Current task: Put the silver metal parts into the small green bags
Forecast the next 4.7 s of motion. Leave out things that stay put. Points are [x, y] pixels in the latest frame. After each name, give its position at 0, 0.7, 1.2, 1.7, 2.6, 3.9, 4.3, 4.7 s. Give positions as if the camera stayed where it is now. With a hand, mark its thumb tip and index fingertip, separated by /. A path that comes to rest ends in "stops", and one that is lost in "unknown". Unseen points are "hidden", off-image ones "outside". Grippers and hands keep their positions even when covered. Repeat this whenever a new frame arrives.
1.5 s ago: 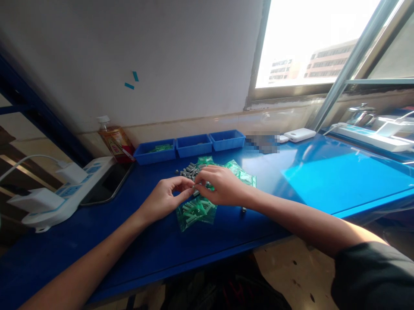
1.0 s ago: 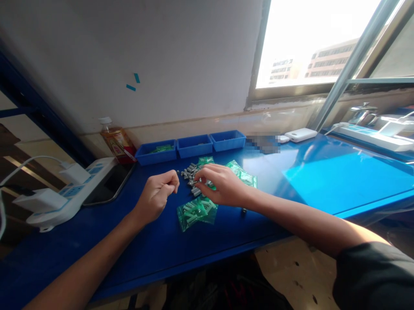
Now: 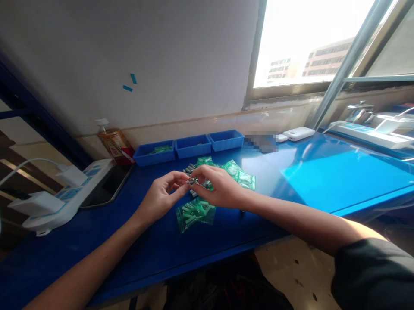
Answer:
small silver screw: hidden hidden [176, 177] [181, 176] [192, 182] stops
left hand: [190, 186]/[189, 181] [173, 175]/[175, 165] [177, 178]/[173, 178] [181, 178]/[177, 178] [189, 185]/[191, 184] [189, 188]/[191, 185] [193, 188]/[192, 191] [190, 188]/[194, 189]
right hand: [192, 185]/[193, 181] [227, 143]/[230, 138] [206, 169]/[205, 163] [202, 184]/[200, 175] [200, 185]/[195, 183] [198, 185]/[195, 182] [197, 189]/[194, 186] [197, 185]/[197, 182]

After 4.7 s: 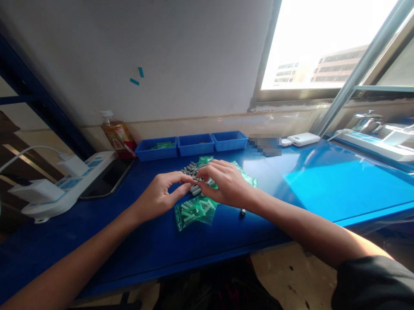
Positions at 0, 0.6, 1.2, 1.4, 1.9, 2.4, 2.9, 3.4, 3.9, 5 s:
small silver metal nut: [197, 181] [193, 178] [264, 127] [302, 106] [247, 133] hidden hidden hidden hidden hidden
small silver metal nut: hidden hidden hidden hidden hidden hidden [206, 171] [192, 178] stops
left hand: [191, 186]/[195, 187] [187, 181]/[191, 177] [184, 182]/[189, 173] [184, 182]/[190, 174] [181, 178]/[183, 175] [182, 178]/[180, 179] [191, 179]/[188, 177] [188, 181]/[190, 181] [189, 183]/[193, 177] [188, 184]/[189, 180]
right hand: [198, 184]/[199, 181] [194, 179]/[194, 182] [254, 135]/[264, 131] [286, 112]/[292, 115] [246, 134]/[248, 134] [208, 169]/[210, 169] [206, 173]/[208, 177] [193, 181]/[199, 188] [195, 182]/[196, 182] [194, 179]/[195, 185]

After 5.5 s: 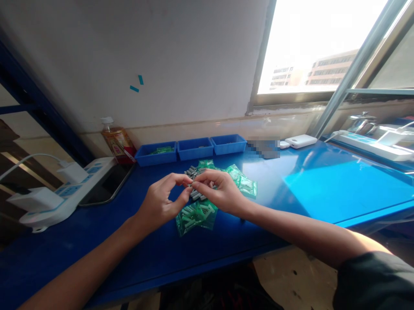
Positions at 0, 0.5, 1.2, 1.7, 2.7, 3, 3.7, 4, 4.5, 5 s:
small silver metal nut: [193, 183] [195, 179] [193, 190] [190, 189] hidden hidden [189, 188] [191, 189] [192, 193] [190, 193]
small silver screw: [190, 184] [184, 178] [189, 185] [187, 185] [185, 186] [186, 185] [186, 185] [188, 185] [188, 188] [188, 189]
left hand: [188, 189]/[189, 183] [183, 179]/[182, 185] [183, 185]/[179, 195] [184, 185]/[180, 194] [184, 185]/[179, 195] [185, 186]/[179, 196] [182, 181]/[176, 194] stops
right hand: [194, 184]/[193, 189] [197, 183]/[196, 186] [200, 194]/[195, 195] [200, 193]/[190, 190] [199, 196]/[187, 190] [199, 196]/[188, 190] [197, 191]/[191, 192] [196, 192]/[190, 191] [196, 195]/[191, 197] [195, 196]/[191, 196]

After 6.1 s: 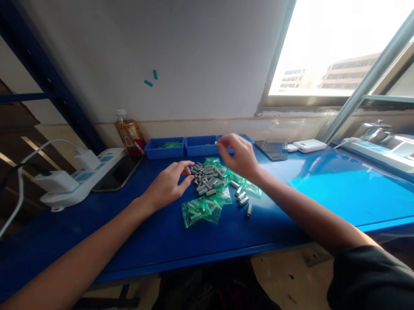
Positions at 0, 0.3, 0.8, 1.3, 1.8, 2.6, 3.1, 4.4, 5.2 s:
silver metal sleeve nut: hidden hidden [207, 168] [208, 169] [208, 171] [207, 169] [208, 170] [232, 143] hidden
small silver screw: hidden hidden [199, 165] [205, 170] [205, 173] [204, 169] [205, 172] hidden hidden
left hand: [191, 179]/[194, 166] [186, 175]/[189, 168] [197, 170]/[197, 166] [208, 174]/[205, 171] [209, 177]/[206, 172] [206, 169]/[207, 178] [207, 177]/[205, 172] [201, 173]/[201, 167] [187, 175]/[187, 173]
right hand: [219, 146]/[220, 145] [233, 146]/[233, 138] [209, 167]/[210, 174] [211, 164]/[217, 177] [210, 170]/[212, 177] [211, 170]/[209, 173] [209, 169]/[216, 179] [235, 149]/[234, 146] [232, 163]/[233, 168]

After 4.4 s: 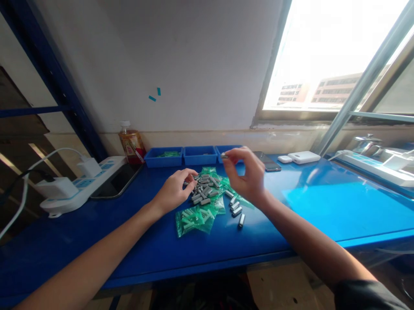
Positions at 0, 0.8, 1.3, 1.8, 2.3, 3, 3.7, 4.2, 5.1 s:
small silver screw: hidden [186, 182] [199, 183] stops
left hand: [197, 182]/[197, 176] [184, 184]/[185, 182] [200, 185]/[201, 182] [203, 184]/[201, 183] [203, 182]/[202, 185] [205, 184]/[203, 181] [206, 184]/[206, 182] [205, 182]/[203, 186] [206, 184]/[202, 183]
right hand: [227, 161]/[226, 158] [227, 174]/[228, 178] [207, 189]/[206, 187] [203, 190]/[213, 196] [205, 190]/[211, 191] [205, 188]/[211, 194] [206, 186]/[212, 191] [205, 186]/[208, 191] [205, 185]/[209, 190]

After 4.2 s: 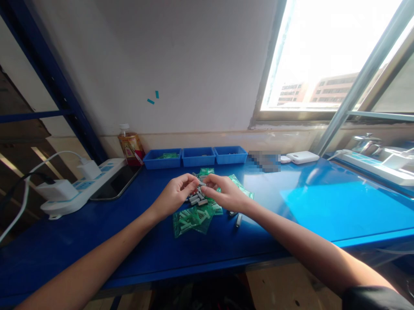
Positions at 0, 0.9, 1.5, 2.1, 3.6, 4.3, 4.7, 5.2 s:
left hand: [201, 183]/[199, 187] [202, 185]/[199, 184] [200, 183]/[197, 192] [199, 180]/[197, 193] [180, 191]/[181, 192] [195, 185]/[196, 181] [195, 188]/[196, 188] [195, 183]/[194, 188]
right hand: [201, 187]/[205, 192] [201, 186]/[206, 191] [201, 188]/[203, 189] [203, 188]/[203, 186] [218, 171]/[218, 170] [197, 181]/[199, 186] [199, 184]/[200, 190] [198, 187]/[196, 185]

